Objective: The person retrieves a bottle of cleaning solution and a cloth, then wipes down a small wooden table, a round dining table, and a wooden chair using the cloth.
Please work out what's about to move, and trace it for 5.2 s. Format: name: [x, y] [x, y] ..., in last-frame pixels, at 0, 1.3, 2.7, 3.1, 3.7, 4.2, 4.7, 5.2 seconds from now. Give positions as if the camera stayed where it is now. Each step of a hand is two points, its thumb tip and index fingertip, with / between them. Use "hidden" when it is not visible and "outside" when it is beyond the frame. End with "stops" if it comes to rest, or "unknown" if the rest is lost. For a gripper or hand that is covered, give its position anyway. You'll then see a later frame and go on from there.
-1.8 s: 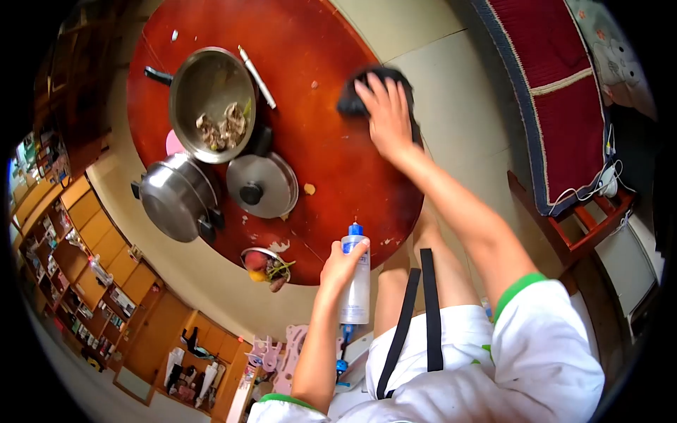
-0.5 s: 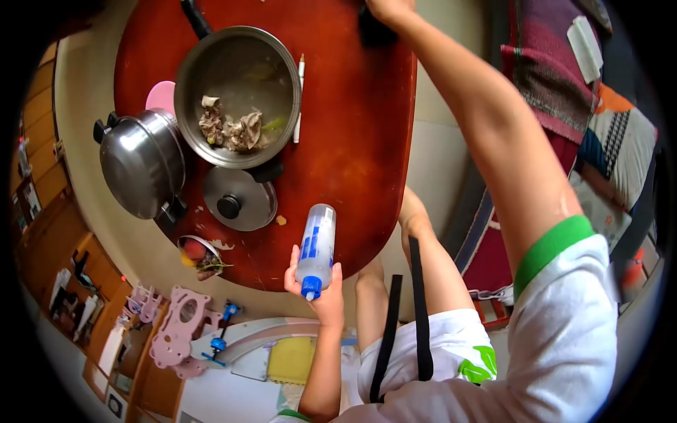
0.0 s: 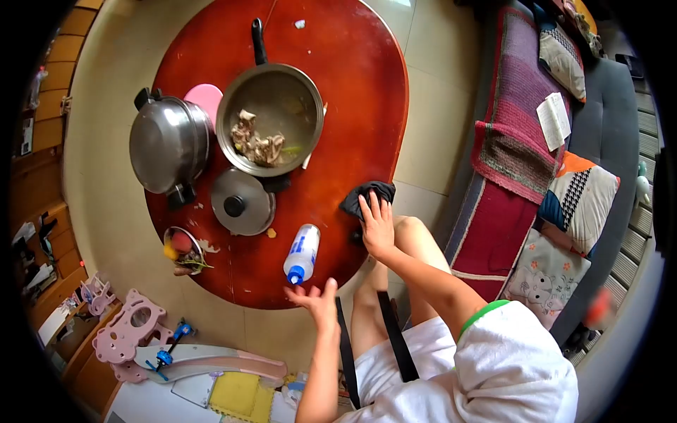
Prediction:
black cloth: [366, 199] [365, 49] [368, 141] [372, 137] [348, 159] [343, 119] [314, 30] [293, 22]
clear bottle with blue cap: [303, 254] [303, 254] [300, 244] [355, 179] [370, 103] [370, 183] [395, 135] [391, 124]
white pen: [311, 153] [372, 185] [288, 278] stops
left hand: [330, 279]/[291, 285] [385, 217]/[382, 216] [310, 232]/[282, 244] [377, 186]/[353, 183] [366, 85]/[373, 101] [382, 173]/[347, 193] [407, 125]/[377, 142] [403, 113]/[378, 132]
right hand: [364, 220]/[362, 197] [367, 53]/[362, 39] [370, 170]/[350, 140] [362, 172]/[348, 149] [358, 179]/[353, 159] [355, 129]/[331, 125] [315, 41]/[305, 26] [299, 23]/[285, 17]

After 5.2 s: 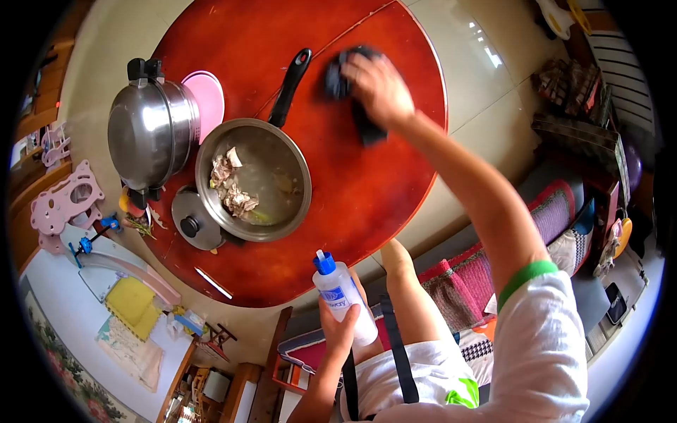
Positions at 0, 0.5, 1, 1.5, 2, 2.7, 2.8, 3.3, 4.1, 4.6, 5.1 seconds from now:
black cloth: [352, 82] [386, 145] [333, 70] [340, 208] [244, 262] [342, 209] [351, 221] [353, 21] [435, 137] [308, 281] [213, 279]
clear bottle with blue cap: [343, 299] [339, 289] [329, 308] [307, 328] [273, 349] [277, 316] [292, 302] [326, 232] stops
left hand: [357, 304]/[333, 284] [364, 302]/[330, 277] [360, 309]/[333, 293] [336, 328]/[315, 316] [298, 344]/[282, 335] [308, 305]/[279, 291] [324, 292]/[291, 275] [345, 233]/[307, 218] [346, 306]/[316, 293] [277, 349]/[260, 344] [270, 366]/[264, 365]
right hand: [358, 87]/[347, 68] [388, 165]/[375, 145] [312, 86]/[304, 67] [326, 221]/[315, 203] [245, 274]/[229, 266] [338, 229]/[325, 214] [357, 241]/[338, 229] [327, 34]/[319, 14] [433, 132]/[456, 133] [306, 280]/[325, 282] [205, 275]/[215, 270]

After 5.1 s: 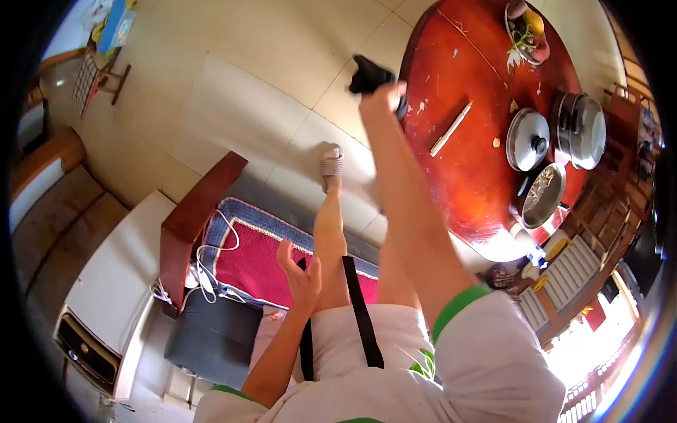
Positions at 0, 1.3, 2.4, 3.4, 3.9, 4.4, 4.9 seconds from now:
black cloth: [373, 79] [398, 45] [522, 2] [564, 47] [590, 158] [571, 94] [580, 108]
left hand: [316, 258]/[289, 242] [267, 186]/[237, 173] unknown
right hand: [404, 78]/[393, 85] [398, 61]/[398, 56] outside/[516, 1] [564, 40]/[563, 41] [589, 155]/[591, 159] [571, 91]/[571, 95] [581, 100]/[582, 106]

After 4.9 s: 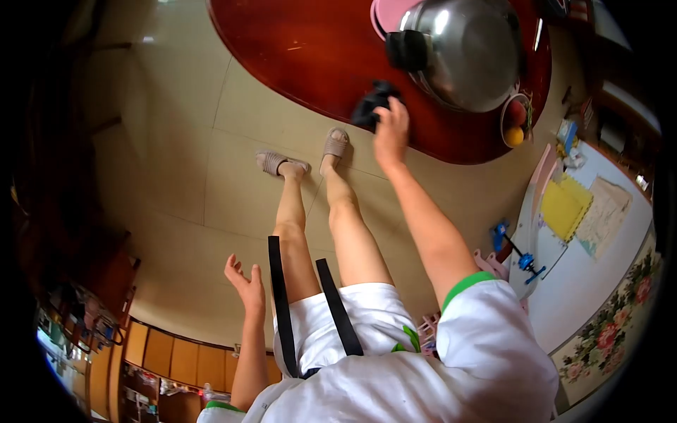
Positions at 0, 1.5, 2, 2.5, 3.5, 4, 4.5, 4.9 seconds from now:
black cloth: [373, 106] [225, 8] outside hidden outside outside outside outside
left hand: [253, 268]/[232, 256] [97, 184]/[88, 178] [72, 108]/[67, 104] unknown
right hand: [381, 119]/[380, 111] outside/[239, 3] outside unknown

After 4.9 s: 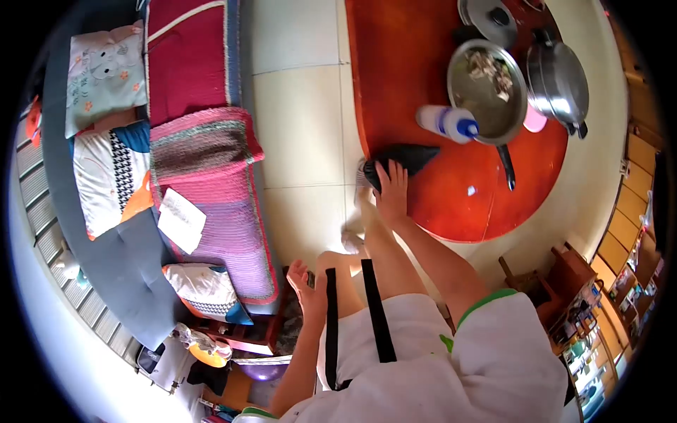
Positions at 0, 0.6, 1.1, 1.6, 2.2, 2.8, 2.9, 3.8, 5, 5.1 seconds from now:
black cloth: [398, 164] outside outside outside outside outside outside [318, 17] outside outside
left hand: [322, 275]/[299, 261] [219, 119]/[207, 107] [186, 54]/[180, 45] outside outside outside outside outside unknown
right hand: [377, 186]/[381, 161] outside [344, 6]/outside outside outside outside outside [314, 17]/[335, 24] outside outside

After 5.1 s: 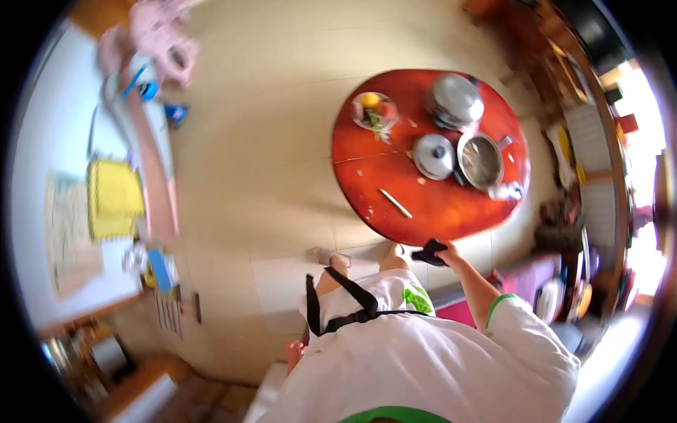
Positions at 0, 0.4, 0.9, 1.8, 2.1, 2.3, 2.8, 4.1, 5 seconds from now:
black cloth: [429, 253] [447, 315] [460, 333] hidden hidden hidden [585, 138] [566, 73] outside
clear bottle with blue cap: [506, 191] [506, 191] [506, 191] [509, 192] [508, 192] [517, 192] [545, 134] [504, 43] outside
black mobile phone: hidden hidden hidden hidden [578, 69] [578, 69] [578, 69] [575, 64] outside
left hand: [301, 343]/[301, 345] [273, 261]/[270, 258] [469, 220]/[466, 211] [509, 193]/[506, 180] [508, 192]/[502, 183] [519, 186]/[512, 180] [545, 131]/[539, 130] [497, 34]/[495, 33] outside
right hand: [434, 254]/[437, 243] [445, 316]/[453, 309] [462, 340]/[465, 339] [490, 317]/[488, 320] [530, 298]/[528, 301] [561, 274]/[560, 276] [587, 142]/[588, 140] [572, 71]/[570, 73] outside

